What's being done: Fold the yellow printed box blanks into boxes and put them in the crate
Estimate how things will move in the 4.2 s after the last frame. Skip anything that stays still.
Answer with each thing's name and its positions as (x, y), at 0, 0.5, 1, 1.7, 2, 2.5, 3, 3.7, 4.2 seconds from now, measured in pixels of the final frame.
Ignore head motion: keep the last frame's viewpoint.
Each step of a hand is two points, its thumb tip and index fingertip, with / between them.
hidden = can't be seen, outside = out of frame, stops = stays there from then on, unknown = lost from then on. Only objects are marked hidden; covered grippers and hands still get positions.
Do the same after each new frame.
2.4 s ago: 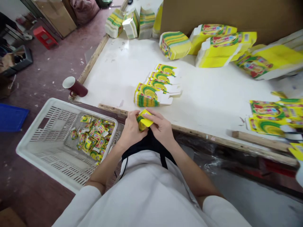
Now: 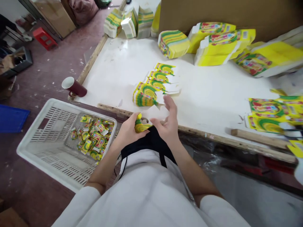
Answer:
yellow printed box: (143, 123) (146, 124) (144, 120) (117, 121) hidden hidden hidden hidden hidden
yellow printed box: (149, 91) (149, 91) (149, 91) (149, 91) (147, 93) (132, 115) (138, 119) (140, 123) (141, 120)
left hand: (148, 130)/(143, 114) (146, 129)/(146, 118) (144, 128)/(140, 115) (119, 128)/(114, 118) (113, 127)/(109, 120) (119, 111)/(134, 102) (141, 136)/(134, 104) (147, 132)/(145, 118) (142, 129)/(140, 116)
right hand: (149, 120)/(162, 98) (141, 124)/(136, 113) (146, 122)/(141, 108) (141, 115)/(143, 97) (151, 102)/(152, 92) (134, 128)/(139, 116) (148, 121)/(142, 122) (139, 130)/(136, 112) (147, 128)/(141, 122)

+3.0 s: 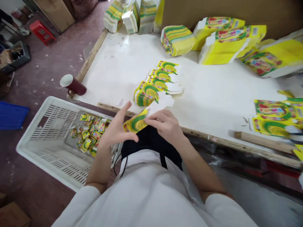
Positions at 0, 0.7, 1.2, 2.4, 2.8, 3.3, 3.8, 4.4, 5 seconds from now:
yellow printed box: (139, 121) (141, 125) (142, 122) (127, 118) hidden hidden hidden hidden hidden
yellow printed box: (151, 91) (151, 91) (151, 91) (151, 91) (144, 99) (126, 115) (141, 121) (139, 122) (143, 122)
left hand: (142, 139)/(134, 105) (147, 133)/(146, 119) (143, 130)/(141, 117) (126, 126)/(121, 114) (131, 126)/(123, 110) (112, 117)/(126, 104) (145, 134)/(140, 112) (146, 130)/(143, 117) (142, 130)/(142, 116)
right hand: (149, 122)/(142, 124) (140, 132)/(137, 113) (148, 129)/(142, 123) (137, 119)/(143, 96) (150, 110)/(150, 96) (134, 126)/(135, 118) (145, 129)/(138, 127) (138, 131)/(136, 112) (146, 130)/(141, 123)

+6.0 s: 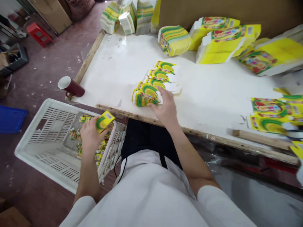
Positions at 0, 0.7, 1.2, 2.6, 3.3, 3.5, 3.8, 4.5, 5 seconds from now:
yellow printed box: (149, 92) (120, 119) (138, 120) (140, 123) hidden hidden hidden hidden hidden
yellow printed box: hidden (148, 92) (148, 92) (148, 92) (146, 94) (126, 119) (124, 120) (142, 118) (144, 128)
left hand: (110, 128)/(100, 118) (107, 113)/(124, 107) (128, 132)/(126, 105) (139, 132)/(139, 117) (116, 134)/(110, 122) (129, 123)/(131, 108) (110, 115)/(126, 112) (147, 126)/(141, 111) (146, 132)/(143, 117)
right hand: (147, 106)/(153, 89) (126, 137)/(128, 123) (148, 120)/(142, 121) (147, 128)/(141, 124) (152, 107)/(152, 96) (139, 128)/(140, 117) (131, 135)/(133, 121) (147, 123)/(149, 104) (147, 120)/(139, 109)

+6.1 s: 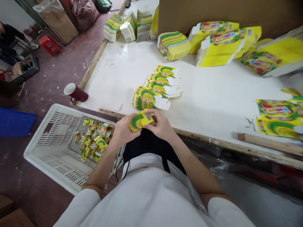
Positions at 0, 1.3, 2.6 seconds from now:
yellow printed box: (148, 96) (136, 124) (142, 125)
left hand: (140, 129)/(139, 116) (133, 123)/(131, 119) (144, 133)/(139, 120)
right hand: (143, 126)/(143, 115) (148, 123)/(144, 122) (147, 129)/(140, 122)

